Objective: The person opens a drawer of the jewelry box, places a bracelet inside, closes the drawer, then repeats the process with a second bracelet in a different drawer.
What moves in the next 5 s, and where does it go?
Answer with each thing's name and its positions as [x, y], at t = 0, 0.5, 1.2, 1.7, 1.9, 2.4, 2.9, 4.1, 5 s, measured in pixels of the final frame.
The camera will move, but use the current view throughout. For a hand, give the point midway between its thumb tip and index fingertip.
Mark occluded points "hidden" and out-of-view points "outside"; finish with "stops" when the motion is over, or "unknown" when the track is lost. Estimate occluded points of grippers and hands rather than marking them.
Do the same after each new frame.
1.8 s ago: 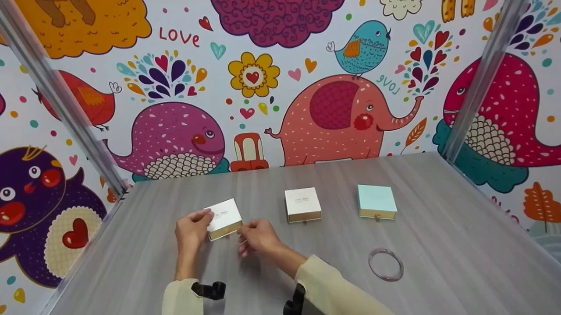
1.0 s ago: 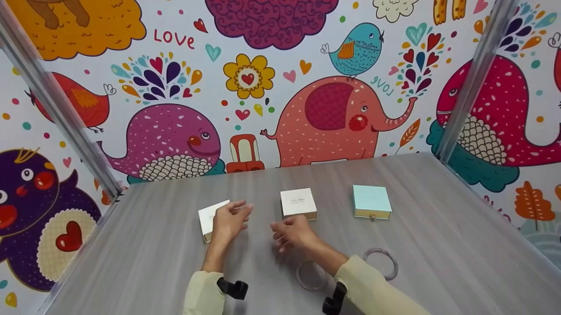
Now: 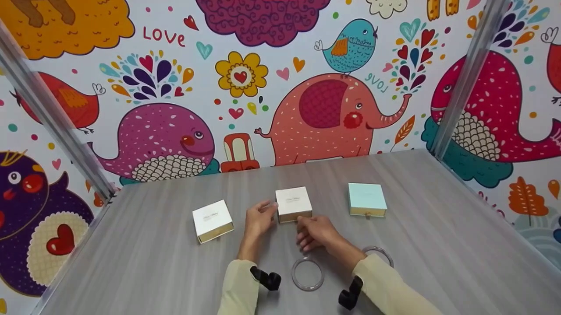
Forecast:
right hand: [297, 229] [296, 224] [295, 226] [294, 227] [294, 228] [294, 231] [294, 233] [298, 242] [299, 246]

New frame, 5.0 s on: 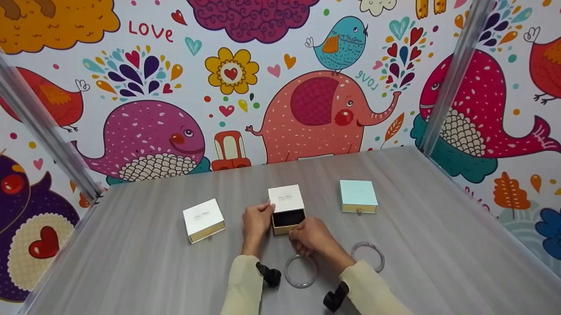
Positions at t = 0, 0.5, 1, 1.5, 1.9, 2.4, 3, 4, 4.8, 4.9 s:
right hand: [291, 243] [293, 247] [293, 248] [295, 250] [295, 250] [298, 252] [305, 259] [309, 269] stops

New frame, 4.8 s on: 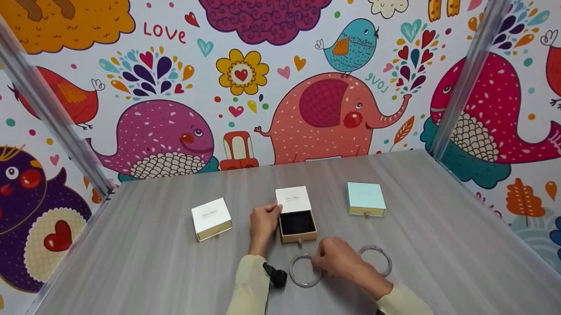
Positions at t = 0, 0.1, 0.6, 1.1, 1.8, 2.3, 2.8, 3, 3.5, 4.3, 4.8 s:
translucent lilac bangle bracelet: [305, 270] [306, 270] [306, 268] [304, 257] [301, 234] [299, 227] [297, 224] stops
right hand: [314, 268] [315, 268] [316, 265] [314, 255] [312, 236] [312, 229] [311, 224] [309, 224] [309, 221] [309, 222] [303, 227]

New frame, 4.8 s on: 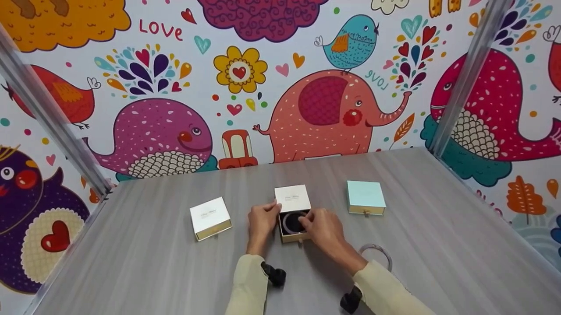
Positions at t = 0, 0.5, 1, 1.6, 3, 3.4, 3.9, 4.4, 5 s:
right hand: [302, 226] [303, 243] [302, 251] [298, 249] [295, 242] [295, 240] [294, 238] [294, 234] [294, 231]

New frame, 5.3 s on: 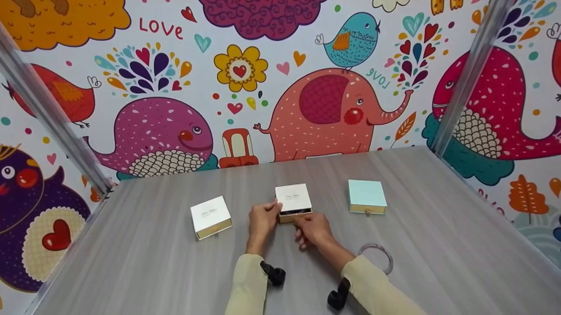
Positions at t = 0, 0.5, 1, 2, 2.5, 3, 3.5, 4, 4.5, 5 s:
left hand: [280, 206] [280, 207] [280, 206] [278, 206] [276, 207] [298, 203] [342, 218] [363, 225] [367, 221] [368, 220]
right hand: [295, 228] [294, 227] [295, 228] [295, 228] [295, 229] [333, 210] [372, 187] [378, 191] [377, 193] [378, 196]

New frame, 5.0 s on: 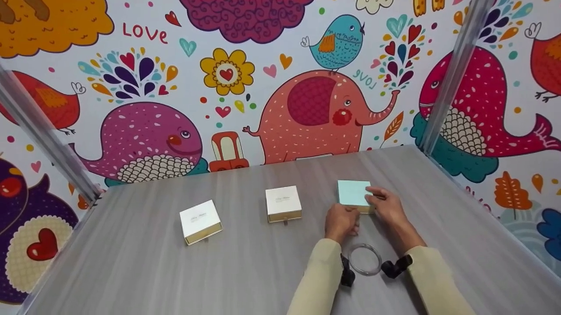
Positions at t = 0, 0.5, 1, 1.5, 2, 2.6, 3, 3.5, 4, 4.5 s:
left hand: [358, 220] [357, 221] [356, 222] [355, 225] [355, 227] [356, 230] [357, 234] [357, 235] [355, 239] [356, 240]

